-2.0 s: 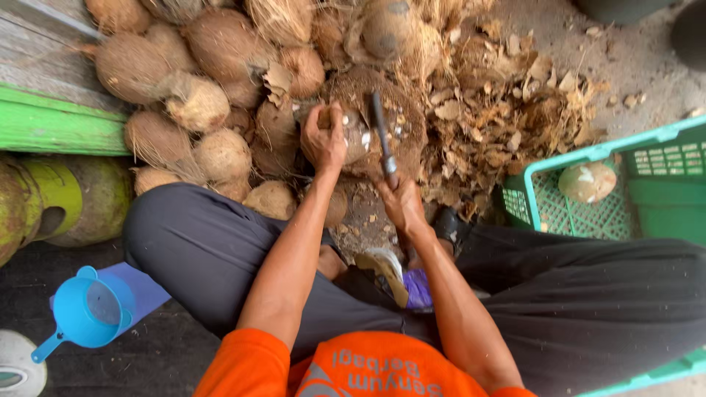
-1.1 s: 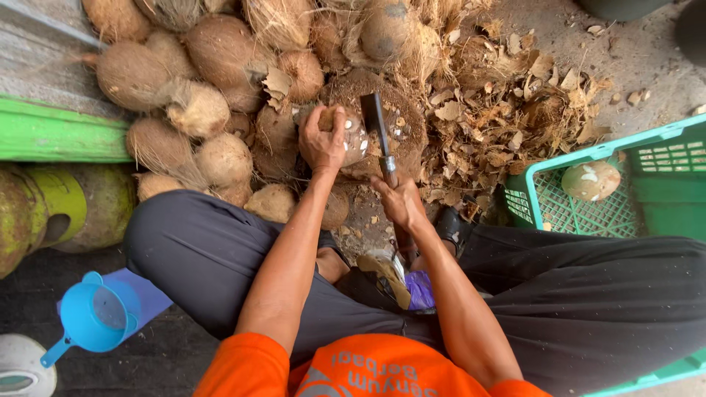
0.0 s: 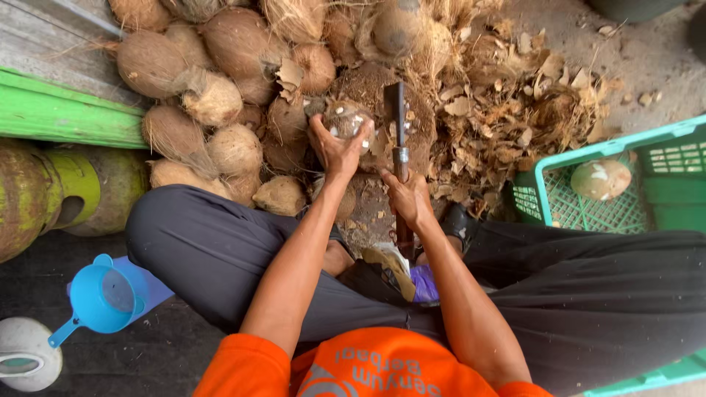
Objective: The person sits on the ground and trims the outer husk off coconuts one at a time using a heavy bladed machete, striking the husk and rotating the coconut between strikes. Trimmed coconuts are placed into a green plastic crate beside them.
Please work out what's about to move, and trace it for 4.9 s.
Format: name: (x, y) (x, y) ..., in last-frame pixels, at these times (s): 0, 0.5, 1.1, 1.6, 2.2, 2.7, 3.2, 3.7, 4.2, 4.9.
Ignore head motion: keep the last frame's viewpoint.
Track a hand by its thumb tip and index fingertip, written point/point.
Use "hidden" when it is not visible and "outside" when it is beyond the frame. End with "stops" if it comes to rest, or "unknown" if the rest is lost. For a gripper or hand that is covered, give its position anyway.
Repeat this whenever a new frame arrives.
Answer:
machete with wooden handle: (400, 156) (411, 149) (388, 155) (395, 154) (391, 155) (385, 160) (393, 163) (393, 163) (385, 167) (385, 163)
left hand: (367, 119)/(321, 109) (341, 100)/(333, 107) (335, 101)/(336, 102) (336, 102)/(338, 104) (336, 104)/(338, 104) (336, 107)/(336, 107) (336, 113)/(335, 107) (338, 113)/(333, 107) (349, 116)/(332, 108) (352, 113)/(333, 102)
right hand: (385, 171)/(390, 181) (391, 166)/(402, 182) (380, 172)/(386, 186) (378, 171)/(383, 182) (382, 170)/(386, 183) (377, 174)/(382, 186) (381, 176)/(386, 190) (381, 178)/(386, 190) (371, 182)/(378, 194) (370, 184)/(379, 194)

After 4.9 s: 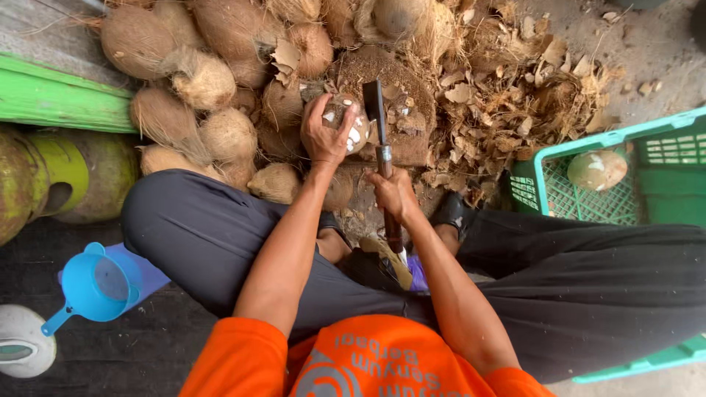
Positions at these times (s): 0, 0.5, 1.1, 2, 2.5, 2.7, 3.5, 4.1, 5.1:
machete with wooden handle: (384, 153) (409, 144) (397, 155) (402, 152) (442, 126) (407, 141) (419, 147) (382, 158) (436, 125)
partly shelled coconut with white patches: (342, 125) (349, 120) (355, 124) (341, 113) (353, 116) (353, 119) (359, 120) (310, 81) (356, 116)
left hand: (352, 102)/(332, 90) (341, 89)/(336, 105) (353, 97)/(338, 105) (354, 99)/(322, 95) (354, 93)/(336, 98) (347, 91)/(331, 99) (362, 97)/(337, 96) (310, 74)/(287, 74) (359, 84)/(350, 88)
right hand: (369, 175)/(378, 185) (388, 155)/(396, 173) (385, 163)/(394, 180) (402, 167)/(405, 177) (423, 146)/(429, 161) (394, 161)/(400, 172) (412, 167)/(416, 177) (372, 177)/(379, 186) (417, 146)/(420, 156)

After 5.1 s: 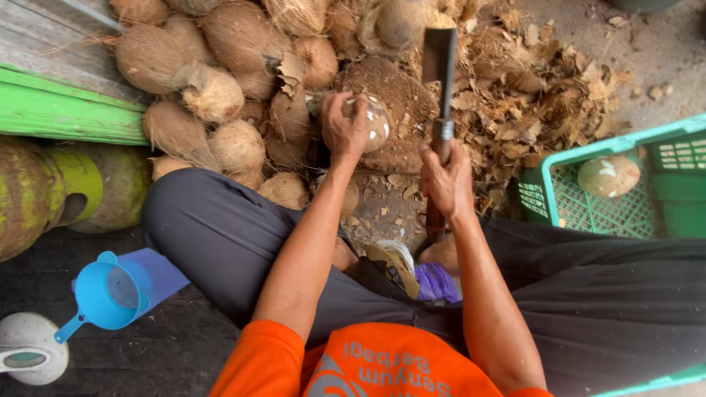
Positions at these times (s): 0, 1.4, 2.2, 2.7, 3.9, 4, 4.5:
machete with wooden handle: (442, 130) (404, 153) (405, 147) (412, 147) (411, 150) (423, 146) (406, 156)
right hand: (423, 152)/(426, 162) (393, 157)/(404, 178) (392, 159)/(397, 171) (397, 159)/(407, 176) (397, 172)/(406, 183) (402, 167)/(413, 177) (392, 174)/(397, 185)

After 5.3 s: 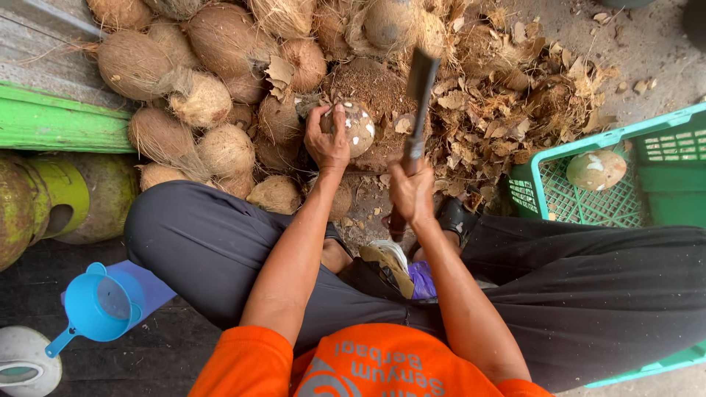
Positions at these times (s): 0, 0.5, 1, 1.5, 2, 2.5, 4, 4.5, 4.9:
machete with wooden handle: (414, 149) (414, 145) (391, 161) (417, 153) (408, 153) (411, 148) (405, 156) (427, 158) (429, 153)
left hand: (338, 103)/(333, 108) (359, 114)/(336, 102) (352, 105)/(339, 114) (363, 104)/(341, 106) (365, 102)/(341, 106) (368, 127)/(342, 112) (356, 106)/(359, 115) stops
right hand: (388, 165)/(390, 177) (395, 164)/(401, 176) (383, 169)/(393, 184) (399, 163)/(406, 178) (392, 175)/(395, 185) (396, 166)/(401, 177) (390, 176)/(398, 189) (400, 167)/(402, 182) (399, 165)/(402, 182)

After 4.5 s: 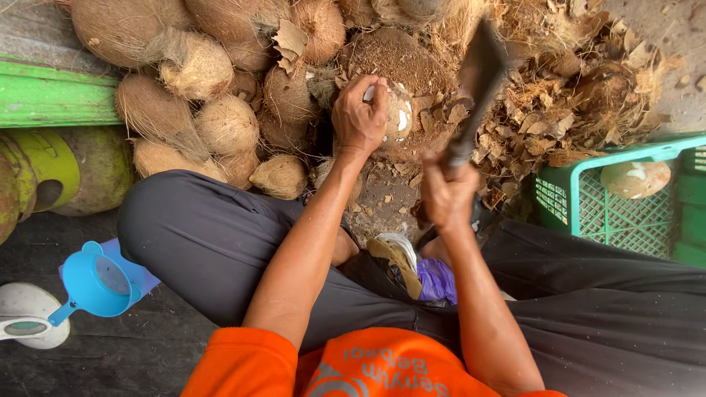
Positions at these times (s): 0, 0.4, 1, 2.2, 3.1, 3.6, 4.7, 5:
machete with wooden handle: (458, 152) (461, 147) (425, 145) (425, 144) (445, 120) (470, 87) (455, 86) (443, 92)
partly shelled coconut with white patches: (382, 112) (381, 112) (376, 112) (375, 107) (381, 84) (382, 64) (398, 43) (392, 48)
left hand: (381, 83)/(381, 89) (379, 83)/(379, 87) (381, 73)/(378, 77) (368, 71)/(371, 76) (402, 80)/(366, 46) (396, 24)/(372, 22) (403, 1)/(391, 9) (393, 4)/(389, 18)
right hand: (425, 160)/(425, 177) (425, 159)/(426, 177) (411, 163)/(423, 171) (411, 164)/(423, 177) (445, 142)/(446, 145) (446, 107)/(452, 126) (432, 103)/(434, 117) (429, 119)/(435, 133)

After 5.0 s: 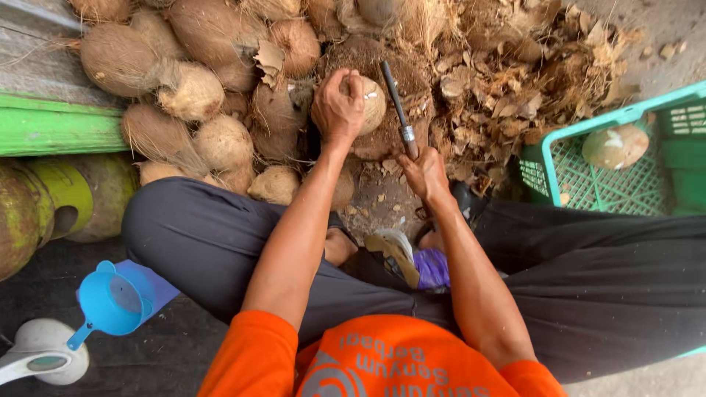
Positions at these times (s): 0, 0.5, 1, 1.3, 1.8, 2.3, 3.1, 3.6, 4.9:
machete with wooden handle: (407, 133) (402, 134) (413, 134) (454, 112) (409, 105) (404, 97) (420, 161) (421, 149) (405, 163)
partly shelled coconut with white patches: (359, 105) (357, 104) (349, 88) (359, 100) (357, 63) (350, 46) (355, 143) (354, 133) (361, 139)
left hand: (353, 73)/(354, 81) (347, 63)/(347, 78) (357, 58)/(342, 55) (372, 81)/(350, 64) (354, 16)/(346, 33) (356, 9)/(348, 18) (358, 128)/(350, 102) (373, 139)/(339, 101) (359, 116)/(361, 121)
right hand: (398, 156)/(405, 168) (388, 152)/(395, 165) (406, 161)/(413, 169) (430, 132)/(433, 143) (390, 125)/(401, 142) (398, 118)/(401, 133) (414, 179)/(430, 185) (410, 169)/(419, 179) (390, 176)/(398, 190)

